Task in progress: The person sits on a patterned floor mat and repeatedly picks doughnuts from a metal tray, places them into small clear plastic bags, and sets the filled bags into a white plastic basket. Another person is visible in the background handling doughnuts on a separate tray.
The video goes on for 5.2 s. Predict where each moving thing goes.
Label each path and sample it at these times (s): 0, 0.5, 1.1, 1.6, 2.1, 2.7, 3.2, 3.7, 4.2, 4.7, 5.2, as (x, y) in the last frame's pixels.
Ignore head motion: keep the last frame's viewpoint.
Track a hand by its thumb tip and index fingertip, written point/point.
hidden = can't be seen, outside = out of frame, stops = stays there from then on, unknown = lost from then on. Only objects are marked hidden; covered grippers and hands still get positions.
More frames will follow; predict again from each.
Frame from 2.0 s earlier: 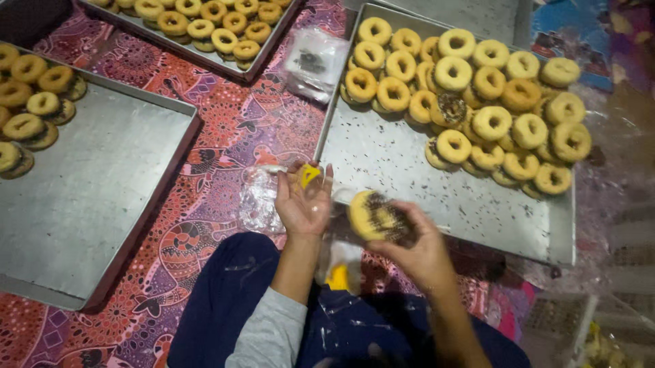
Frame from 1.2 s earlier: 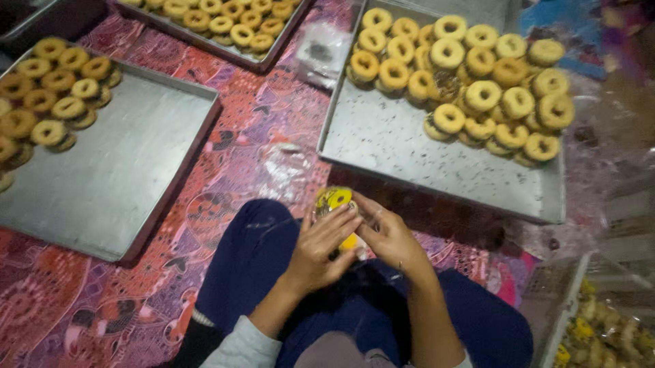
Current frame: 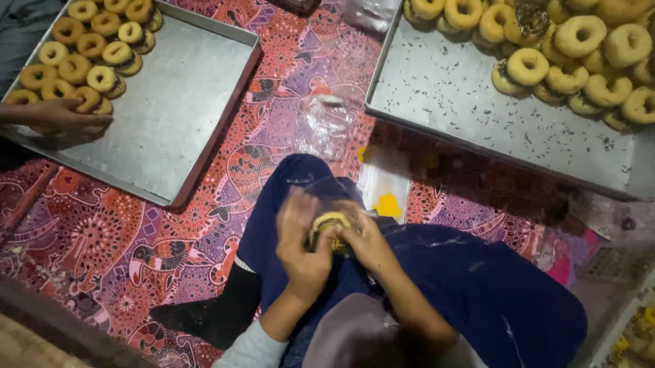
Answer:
chocolate sprinkle doughnut: (330, 229) (325, 185) (453, 216) stops
chocolate sprinkle doughnut: (531, 18) (531, 18) (531, 18) (531, 18) (531, 18) (531, 18) (531, 18) (531, 18) (531, 18) (529, 7) (456, 115)
clear bag with yellow label: (330, 227) (327, 187) (453, 216) stops
clear bag with yellow label: hidden hidden (389, 173) (410, 165) (443, 194) (484, 161) (482, 174) (477, 158) (502, 111) (423, 72) (447, 86)
left hand: (320, 221)/(305, 207) (308, 208)/(308, 216) (403, 198)/(398, 195) (425, 193)/(425, 177) (428, 199)/(426, 196) (465, 178)/(467, 170) (467, 173)/(473, 163) (449, 163)/(453, 158) (469, 137)/(456, 100) (383, 67)/(398, 71) (390, 76)/(411, 67)
right hand: (338, 229)/(334, 210) (360, 202)/(358, 207) (441, 185)/(445, 187) (427, 178)/(420, 183) (451, 194)/(451, 182) (482, 186)/(483, 174) (498, 169)/(512, 141) (486, 185)/(490, 169) (469, 164)/(479, 140) (501, 27)/outside (450, 136)/(475, 103)

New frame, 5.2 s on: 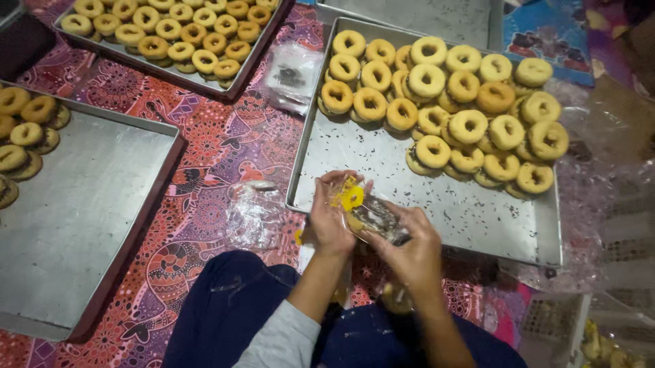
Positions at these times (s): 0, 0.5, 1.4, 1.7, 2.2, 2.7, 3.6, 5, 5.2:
chocolate sprinkle doughnut: (372, 219) (324, 267) (247, 353) (252, 351) (263, 356) (280, 317) (397, 300) stops
chocolate sprinkle doughnut: (469, 126) (469, 126) (469, 126) (469, 126) (469, 126) (469, 126) (469, 126) (391, 217) (340, 229)
clear bag with yellow label: (356, 204) (328, 245) (261, 325) (258, 340) (266, 346) (280, 315) (397, 300) stops
clear bag with yellow label: hidden hidden hidden hidden hidden hidden (349, 280) (323, 183) (332, 215)
left hand: (309, 182)/(329, 171) (355, 297)/(342, 262) (243, 320)/(247, 308) (246, 333)/(232, 316) (243, 325)/(250, 326) (268, 331)/(264, 334) (346, 263)/(341, 242) (294, 171)/(310, 170) (296, 188)/(317, 170)
right hand: (370, 239)/(388, 206) (347, 259)/(348, 225) (293, 286)/(292, 267) (276, 334)/(272, 307) (282, 304)/(271, 305) (296, 310)/(306, 300) (358, 268)/(358, 260) (384, 225)/(405, 194) (342, 249)/(362, 214)

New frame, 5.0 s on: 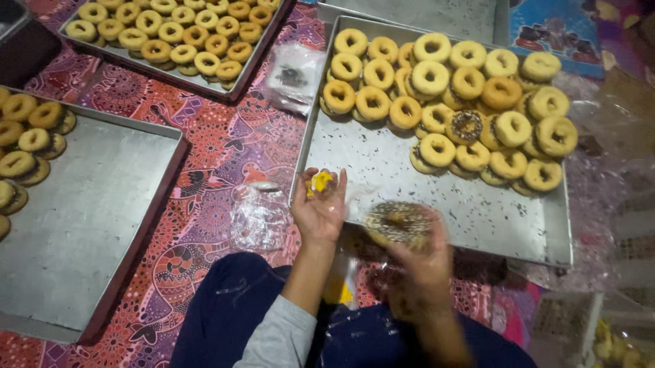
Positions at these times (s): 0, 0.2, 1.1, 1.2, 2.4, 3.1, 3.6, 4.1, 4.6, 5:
chocolate sprinkle doughnut: (398, 224) (344, 236) (283, 287) (273, 309) hidden (340, 279) (419, 260) (418, 262) stops
clear bag with yellow label: (327, 188) (337, 219) (285, 275) (276, 300) hidden (340, 278) (418, 260) (418, 262) stops
clear bag with yellow label: hidden hidden hidden hidden hidden hidden hidden (377, 256) (391, 218) (356, 180)
left hand: (297, 176)/(313, 174) (299, 193)/(321, 175) (292, 318)/(297, 312) (255, 315)/(263, 308) (239, 264)/(240, 265) (322, 279)/(316, 276) (357, 262)/(357, 258) (363, 251)/(362, 246) (373, 220)/(358, 195) (334, 159)/(339, 160)
right hand: (390, 232)/(412, 199) (347, 256)/(368, 220) (314, 288)/(310, 267) (294, 301)/(294, 288) (261, 265)/(262, 257) (355, 264)/(352, 259) (377, 267)/(384, 252) (398, 275)/(394, 264) (390, 255)/(398, 228) (437, 133)/(472, 134)

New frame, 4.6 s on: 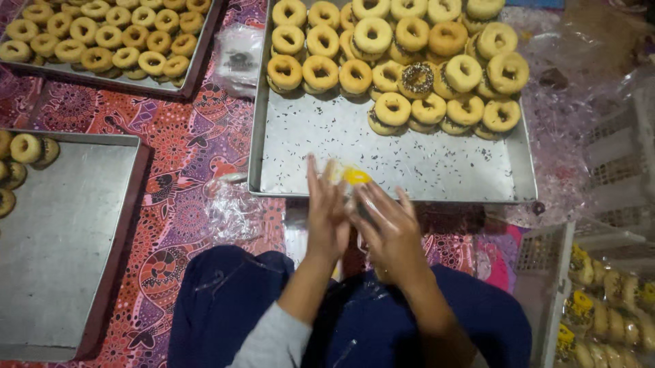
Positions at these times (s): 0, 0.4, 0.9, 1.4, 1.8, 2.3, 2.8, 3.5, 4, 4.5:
chocolate sprinkle doughnut: (391, 261) (391, 261) (391, 261) (391, 261) (391, 261) (391, 261) (391, 261) (391, 261) (391, 261) (429, 273)
chocolate sprinkle doughnut: (404, 227) (404, 228) (404, 228) (404, 228) (404, 228) (404, 228) (404, 228) (404, 228) (406, 219) (425, 252)
chocolate sprinkle doughnut: (417, 79) (417, 71) (336, 171) (308, 211) (243, 341) (239, 316) (251, 323) (292, 296) (470, 314) outside
clear bag with yellow label: (391, 261) (391, 261) (391, 261) (391, 261) (391, 261) (391, 261) (391, 261) (391, 261) (391, 261) (429, 273)
clear bag with yellow label: (404, 227) (404, 228) (404, 228) (404, 228) (404, 228) (404, 228) (404, 228) (404, 228) (406, 219) (426, 255)
clear bag with yellow label: (354, 184) (320, 153) (325, 157) (319, 192) (261, 311) (254, 290) (260, 312) (293, 294) (466, 313) outside
left hand: (336, 189)/(318, 167) (292, 135)/(298, 134) (279, 139)/(294, 129) (340, 267)/(316, 227) (232, 302)/(239, 298) (229, 312)/(233, 300) (217, 311)/(223, 299) (278, 312)/(275, 314) (399, 227)/(414, 215) (415, 248)/(426, 251)
right hand: (360, 221)/(362, 193) (398, 87)/(435, 81) (346, 193)/(355, 162) (328, 220)/(331, 184) (256, 306)/(262, 303) (252, 278)/(244, 255) (267, 296)/(258, 289) (304, 308)/(312, 274) (493, 326)/(482, 298) (446, 272)/(461, 248)

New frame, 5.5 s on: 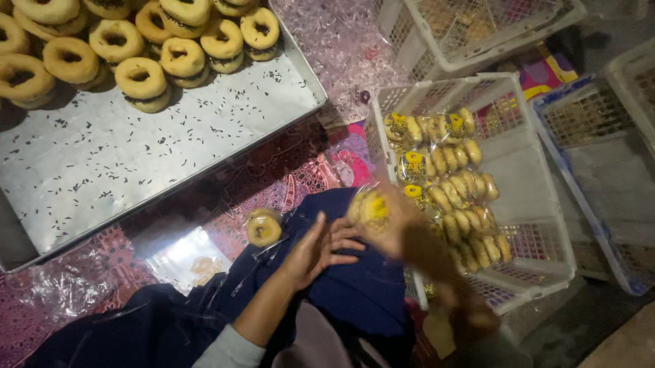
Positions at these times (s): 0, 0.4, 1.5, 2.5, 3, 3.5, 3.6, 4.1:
chocolate sprinkle doughnut: (263, 229) (265, 222) (269, 202) (459, 197) (448, 210) (437, 224) stops
chocolate sprinkle doughnut: (370, 211) (463, 149) hidden (457, 159) stops
chocolate sprinkle doughnut: (420, 138) (466, 116) (438, 118) (439, 127) stops
clear bag with yellow label: (263, 229) (265, 221) (270, 200) (459, 197) (449, 209) (438, 221) stops
clear bag with yellow label: (372, 210) (461, 149) hidden (455, 159) stops
clear bag with yellow label: (420, 138) (466, 116) (437, 116) (439, 124) stops
clear bag with yellow label: hidden hidden hidden hidden hidden (204, 265) (215, 260) (173, 260)
left hand: (321, 216)/(349, 213) (278, 235)/(287, 198) (246, 200)/(266, 192) (245, 228)/(255, 230) (196, 264)/(182, 258) (205, 266)/(191, 263) (205, 270)/(186, 262) (176, 274)/(171, 269)
right hand: (364, 223)/(381, 170) (441, 152)/(476, 127) (414, 124)/(445, 93) (436, 206)/(470, 170) (439, 174)/(443, 155) (261, 253)/(256, 203) (229, 257)/(227, 225) (194, 274)/(184, 262)

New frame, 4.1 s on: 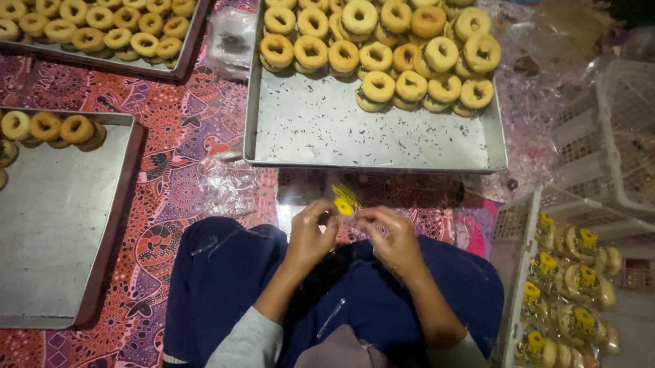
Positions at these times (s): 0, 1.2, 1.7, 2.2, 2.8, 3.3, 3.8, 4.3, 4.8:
chocolate sprinkle doughnut: (378, 86) (375, 100) (319, 150) (288, 184) (245, 273) (246, 278) (239, 276) (246, 276) (250, 256)
clear bag with yellow label: (346, 204) (267, 128) (309, 144) (276, 185) (222, 265) (224, 272) (222, 270) (234, 273) (242, 256)
left hand: (334, 215)/(334, 210) (236, 121)/(255, 113) (328, 174)/(303, 148) (302, 253)/(296, 226) (216, 256)/(222, 251) (210, 259)/(211, 246) (204, 267)/(204, 254) (201, 264)/(214, 259) (224, 262)/(223, 270)
right hand: (361, 224)/(359, 211) (363, 108)/(381, 84) (314, 172)/(325, 136) (295, 209)/(293, 174) (225, 267)/(220, 256) (257, 221)/(249, 198) (274, 228)/(273, 209) (249, 254)/(243, 250) (270, 251)/(272, 250)

